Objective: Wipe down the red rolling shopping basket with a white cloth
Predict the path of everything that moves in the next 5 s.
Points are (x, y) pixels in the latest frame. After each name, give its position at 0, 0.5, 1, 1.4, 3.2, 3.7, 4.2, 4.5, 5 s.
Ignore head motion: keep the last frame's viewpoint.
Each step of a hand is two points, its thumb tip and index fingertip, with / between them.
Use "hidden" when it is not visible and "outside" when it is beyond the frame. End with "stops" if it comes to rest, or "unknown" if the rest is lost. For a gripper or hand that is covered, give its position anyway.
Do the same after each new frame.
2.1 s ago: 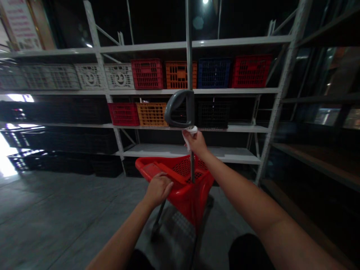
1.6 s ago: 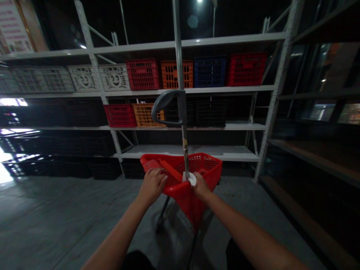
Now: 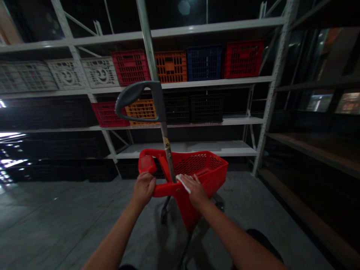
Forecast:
red rolling shopping basket: (188, 180) (189, 179) (186, 186) (182, 195) (175, 196) (184, 195) (186, 192) (182, 190) (184, 189)
white cloth: (183, 182) (182, 183) (185, 192) (157, 181) (158, 184) (192, 189) (171, 191) (229, 186) (167, 188)
left hand: (155, 178)/(155, 188) (149, 178)/(150, 185) (152, 188)/(146, 198) (136, 192)/(134, 201) (135, 191)/(136, 199) (135, 187)/(135, 194) (134, 182)/(133, 188) (128, 178)/(128, 183) (134, 179)/(133, 185)
right hand: (191, 188)/(181, 177) (187, 189)/(177, 179) (192, 197)/(182, 188) (170, 182)/(156, 182) (161, 188)/(154, 187) (198, 195)/(188, 186) (175, 202)/(166, 188) (232, 194)/(225, 183) (171, 199)/(165, 185)

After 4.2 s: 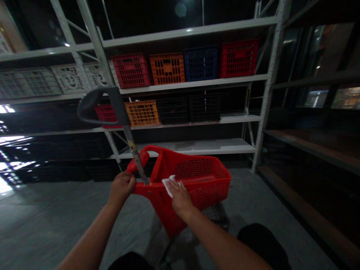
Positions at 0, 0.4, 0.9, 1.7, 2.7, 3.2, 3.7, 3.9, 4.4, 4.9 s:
red rolling shopping basket: (183, 186) (179, 184) (182, 183) (180, 182) (175, 181) stops
white cloth: (169, 184) (225, 180) (166, 182) (220, 187) (188, 241) (197, 250) (195, 252) (187, 242) (185, 235) (177, 232)
left hand: (135, 177)/(134, 182) (130, 174)/(130, 178) (135, 174)/(134, 179) (135, 170)/(133, 174) (184, 242)/(185, 244) (194, 254)/(193, 254) (194, 255)/(191, 255) (186, 242)/(181, 245) (187, 246)/(184, 238) (172, 242)/(171, 240)
right hand: (173, 195)/(165, 182) (227, 187)/(221, 177) (169, 192)/(163, 180) (227, 190)/(219, 182) (190, 177)/(194, 179) (181, 165)/(182, 167) (182, 169)/(184, 171) (180, 182)/(180, 183) (180, 236)/(178, 218) (181, 224)/(182, 216)

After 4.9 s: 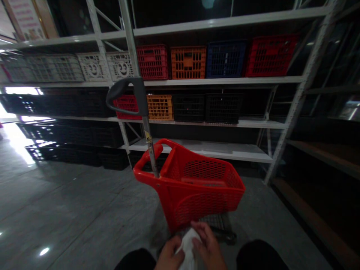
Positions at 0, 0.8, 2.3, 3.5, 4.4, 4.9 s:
red rolling shopping basket: (190, 184) (191, 185) (191, 183) hidden (178, 180) (182, 184)
white cloth: (189, 246) (187, 163) (175, 180) (198, 207) (206, 208) (224, 185)
left hand: (182, 256)/(181, 253) (154, 177)/(149, 171) (155, 170)/(152, 174) unknown
right hand: (195, 239)/(195, 227) (183, 176)/(179, 165) (177, 187)/(173, 175) (205, 223)/(197, 209) (209, 231)/(202, 213) (233, 199)/(223, 188)

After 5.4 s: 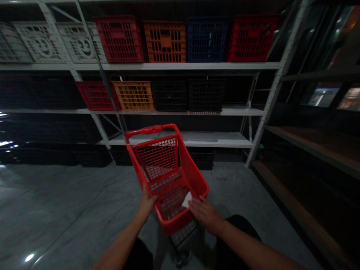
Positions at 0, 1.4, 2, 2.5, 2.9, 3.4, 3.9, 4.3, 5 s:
red rolling shopping basket: (168, 178) (164, 179) (163, 179) (165, 180) (164, 181) (163, 180) (163, 179) (163, 182) (159, 183)
white cloth: (187, 200) (187, 184) (179, 182) (171, 204) (190, 166) (161, 200) (193, 159) (171, 184) (224, 142)
left hand: (156, 196)/(154, 180) (177, 206)/(173, 214) (163, 211)/(158, 221) (157, 215)/(153, 225) (148, 216)/(146, 224) unknown
right hand: (198, 216)/(188, 209) (184, 196)/(179, 189) (181, 187)/(177, 180) (174, 211)/(166, 210) (188, 173)/(182, 170) (166, 206)/(157, 201) (191, 165)/(185, 163) (169, 196)/(163, 188) (226, 148)/(220, 139)

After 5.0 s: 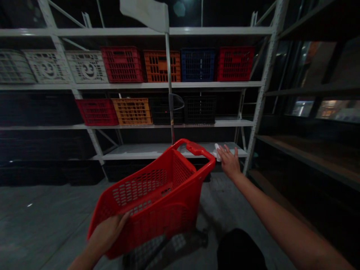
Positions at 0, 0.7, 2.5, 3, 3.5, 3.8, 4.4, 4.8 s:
red rolling shopping basket: (156, 198) (162, 194) (157, 196) (160, 191) stops
white cloth: (218, 152) (214, 171) hidden (185, 181) (194, 159) (189, 174) (187, 178) (195, 170)
left hand: (130, 214)/(129, 217) (175, 187)/(168, 198) (167, 193)/(160, 202) (177, 190)/(180, 184) (173, 184)/(175, 188) (171, 184)/(174, 189) (165, 186)/(169, 192) (162, 189)/(166, 196)
right hand: (221, 158)/(214, 150) (209, 185)/(207, 173) unknown

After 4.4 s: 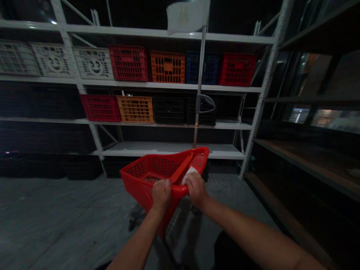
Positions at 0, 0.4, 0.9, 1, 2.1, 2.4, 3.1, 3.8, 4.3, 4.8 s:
red rolling shopping basket: (164, 184) (164, 184) (165, 184) (164, 184) (163, 180) (162, 180) (163, 180) (167, 179) (170, 178) (170, 178)
white cloth: (190, 175) (196, 168) (192, 164) (200, 155) (189, 167) (197, 155) (180, 168) (190, 162) (204, 169) (203, 170)
left hand: (168, 181)/(171, 187) (165, 184)/(168, 191) (160, 184)/(164, 191) (160, 185)/(163, 191) (179, 193)/(176, 190) (184, 190)/(177, 194) (179, 191)/(174, 194) (178, 188)/(173, 190) (180, 186)/(175, 187) (181, 185)/(175, 186)
right hand: (188, 177)/(183, 181) (199, 179)/(192, 176) (198, 167)/(192, 164) (204, 155)/(201, 152) (195, 173)/(187, 168) (198, 154)/(196, 157) (179, 168)/(181, 172) (196, 164)/(192, 162) (195, 183)/(196, 171) (196, 179)/(202, 169)

